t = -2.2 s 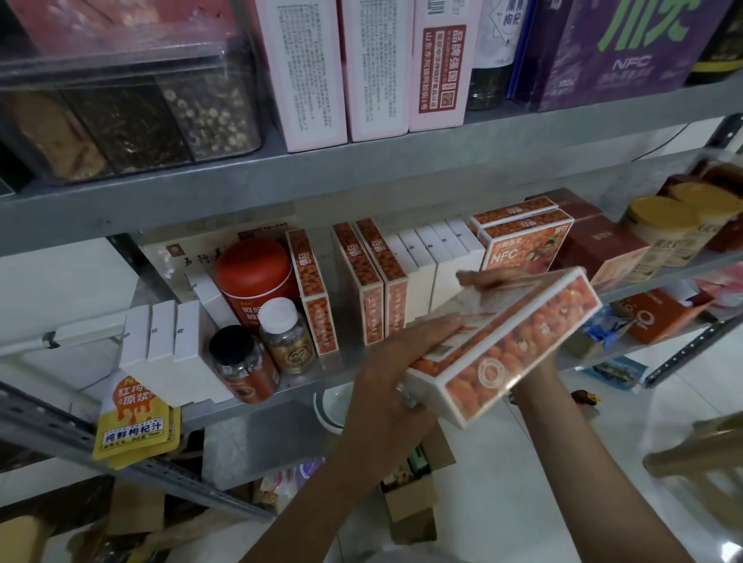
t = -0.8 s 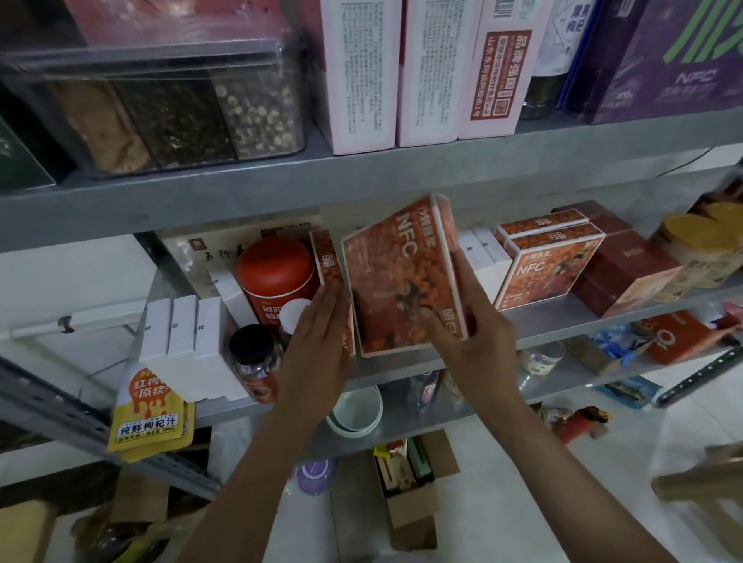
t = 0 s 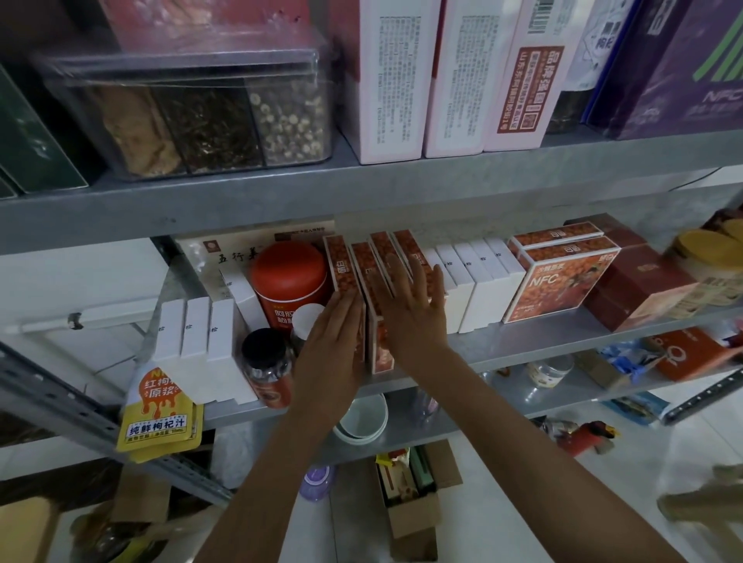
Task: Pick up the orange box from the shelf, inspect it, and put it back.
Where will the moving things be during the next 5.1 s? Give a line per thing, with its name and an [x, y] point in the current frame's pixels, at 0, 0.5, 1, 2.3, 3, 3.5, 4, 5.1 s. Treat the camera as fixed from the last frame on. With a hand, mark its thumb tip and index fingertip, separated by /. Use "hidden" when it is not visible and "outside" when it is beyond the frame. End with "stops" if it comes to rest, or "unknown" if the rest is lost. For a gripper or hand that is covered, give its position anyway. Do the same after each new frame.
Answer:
orange NFC juice box: [373, 302] [370, 286] stops
orange NFC juice box: [389, 265] [389, 265] [420, 315] [518, 363] [556, 386] [565, 370] [507, 367] [526, 331]
left hand: [348, 360]/[357, 299] [358, 352]/[368, 291] [354, 359]/[366, 299] [428, 356]/[438, 380] [463, 362]/[476, 370] [567, 402]/[559, 355] [473, 378]/[467, 334] [543, 414]/[528, 343]
right hand: [371, 303]/[381, 265] [386, 311]/[410, 275] [406, 364]/[435, 334] [581, 315]/[538, 290] unknown

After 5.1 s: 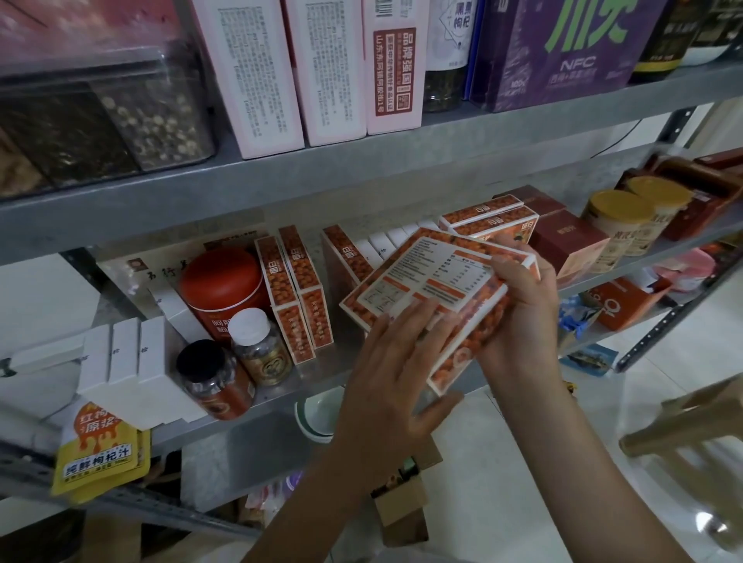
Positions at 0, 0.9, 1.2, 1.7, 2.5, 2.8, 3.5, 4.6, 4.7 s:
orange NFC juice box: [439, 302] [398, 301] [408, 297] [383, 269] [334, 275] [325, 279] [333, 289] stops
orange NFC juice box: [346, 262] [346, 262] [346, 262] [346, 262] [346, 262] [346, 262] [337, 260] [442, 336] [454, 341]
left hand: [463, 377]/[440, 312] [323, 295]/[333, 279] [375, 340]/[375, 319] [323, 309]/[323, 292] [318, 339]/[313, 289] [315, 335]/[314, 286] [319, 330]/[324, 276] [329, 333]/[321, 283] [343, 316]/[333, 279]
right hand: [484, 260]/[499, 245] [459, 293]/[453, 287] [452, 284]/[451, 271] [425, 293]/[447, 233] [337, 297]/[355, 256] [324, 283]/[338, 256] [338, 322]/[361, 281] [535, 289]/[523, 277] [561, 280]/[533, 270]

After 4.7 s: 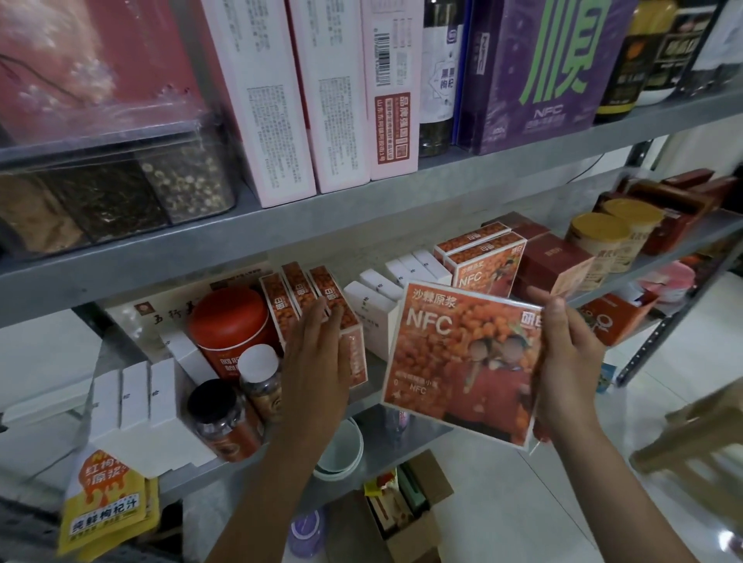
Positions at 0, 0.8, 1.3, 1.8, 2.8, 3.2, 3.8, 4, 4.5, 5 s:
orange NFC juice box: [463, 363] [455, 352] [443, 336] [474, 321] [468, 354] [482, 355] [478, 372] [499, 376] [478, 378] [460, 373]
left hand: [351, 346]/[339, 311] [376, 347]/[380, 360] [497, 428]/[490, 353] [465, 374]/[438, 345] [397, 343]/[396, 328] [466, 407]/[440, 341] [475, 425]/[458, 362] [482, 422]/[462, 352] [464, 396]/[445, 347] [400, 399]/[408, 348]
right hand: [554, 300]/[528, 292] [500, 326]/[465, 313] [490, 321]/[464, 314] [536, 318]/[493, 318] [522, 308]/[497, 304] [523, 306]/[509, 310] [601, 293]/[516, 308] [632, 297]/[536, 333] [597, 318]/[485, 321] [530, 391]/[502, 331]

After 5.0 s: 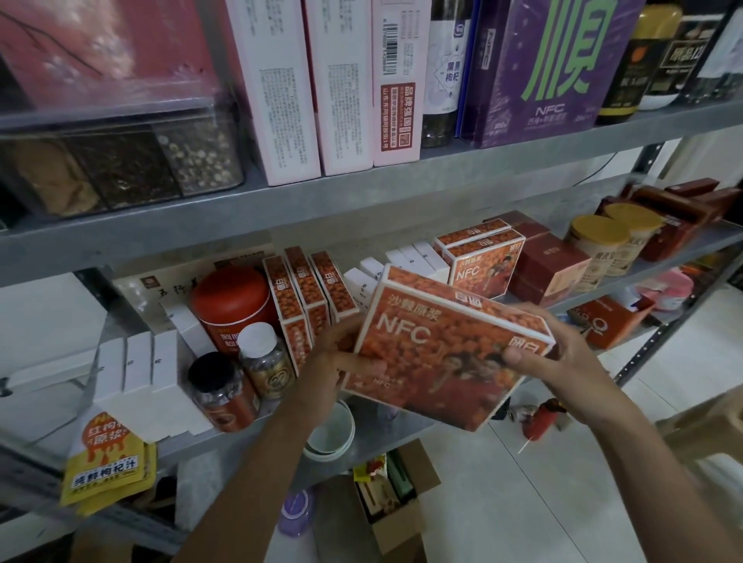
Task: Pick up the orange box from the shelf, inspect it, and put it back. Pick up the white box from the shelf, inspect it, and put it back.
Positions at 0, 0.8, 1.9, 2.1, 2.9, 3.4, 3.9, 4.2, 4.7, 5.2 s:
orange NFC juice box: [446, 351] [417, 314] [360, 289] [359, 287] [373, 281] stops
white probiotic box: [361, 287] [361, 287] [361, 287] [361, 287] [396, 279] [456, 248] [481, 254] [494, 260] [504, 253] [501, 248]
left hand: [389, 376]/[401, 330] [349, 297]/[336, 269] [351, 295]/[356, 269] [350, 297]/[355, 270] [351, 296]/[353, 272] [377, 295]/[364, 267] [419, 339]/[422, 330] [419, 344]/[428, 341] [449, 330]/[417, 306] [429, 320]/[410, 284]
right hand: [511, 372]/[491, 319] [433, 341]/[454, 319] [352, 337]/[377, 277] [371, 343]/[386, 289] [381, 320]/[399, 297] [473, 275]/[473, 259] [484, 258]/[474, 265] [488, 248]/[452, 254] [508, 243]/[450, 247] [495, 267]/[462, 264]

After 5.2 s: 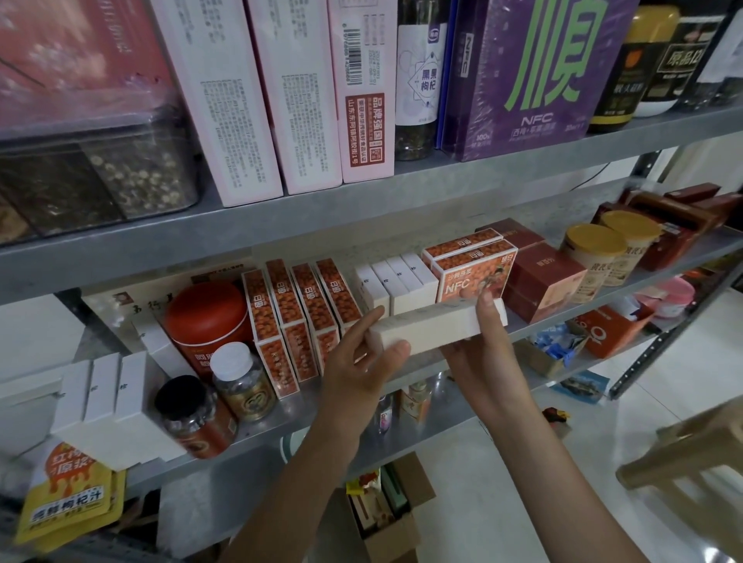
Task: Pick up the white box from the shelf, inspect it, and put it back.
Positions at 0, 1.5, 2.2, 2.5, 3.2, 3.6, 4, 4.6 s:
white probiotic box: [439, 326] [425, 313] [418, 313] [423, 302] [384, 288] [371, 301] [360, 299] [359, 299]
left hand: [405, 349]/[390, 305] [411, 377]/[367, 284] [383, 327]/[382, 325] [341, 319]/[382, 331] [346, 354]/[344, 309] [357, 345]/[347, 278] [358, 330]/[360, 289] [360, 337]/[359, 289]
right hand: [477, 291]/[447, 282] [464, 316]/[453, 306] [467, 326]/[477, 285] [469, 319]/[473, 303] [391, 301]/[420, 294] [357, 335]/[378, 291] [361, 337]/[367, 298] [378, 335]/[392, 323]

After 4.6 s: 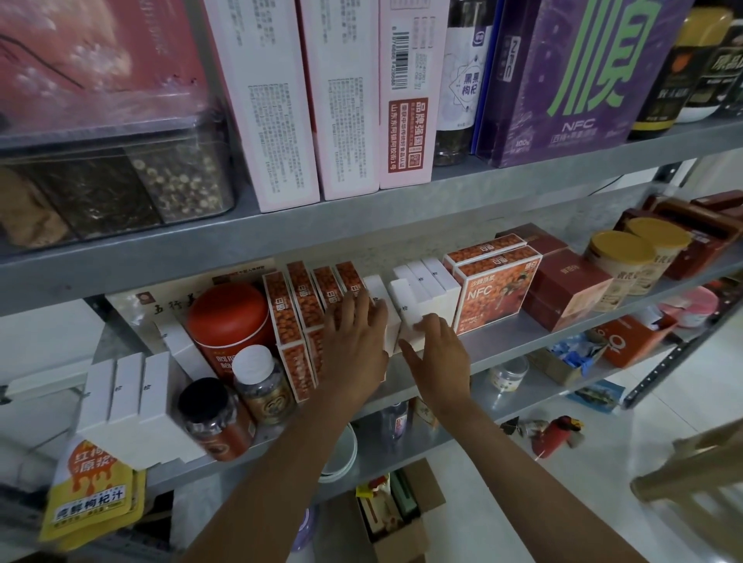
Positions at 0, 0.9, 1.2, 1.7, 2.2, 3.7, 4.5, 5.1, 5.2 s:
white probiotic box: [407, 310] [497, 356] [535, 359] [665, 392] [646, 369] [536, 241] [485, 266] [448, 260] [446, 260]
left hand: [381, 343]/[381, 294] [425, 352]/[420, 319] [446, 368]/[448, 351] [480, 382]/[477, 366] [504, 373]/[493, 344] [453, 319]/[434, 298] [399, 312]/[383, 298] [387, 349]/[380, 326] [387, 347]/[380, 327]
right hand: [400, 341]/[414, 329] [534, 318]/[522, 315] [527, 302]/[513, 311] [541, 299]/[511, 308] [542, 291]/[491, 297] [498, 283]/[477, 259] [500, 289]/[506, 261] [438, 272]/[458, 245] [434, 275]/[454, 245]

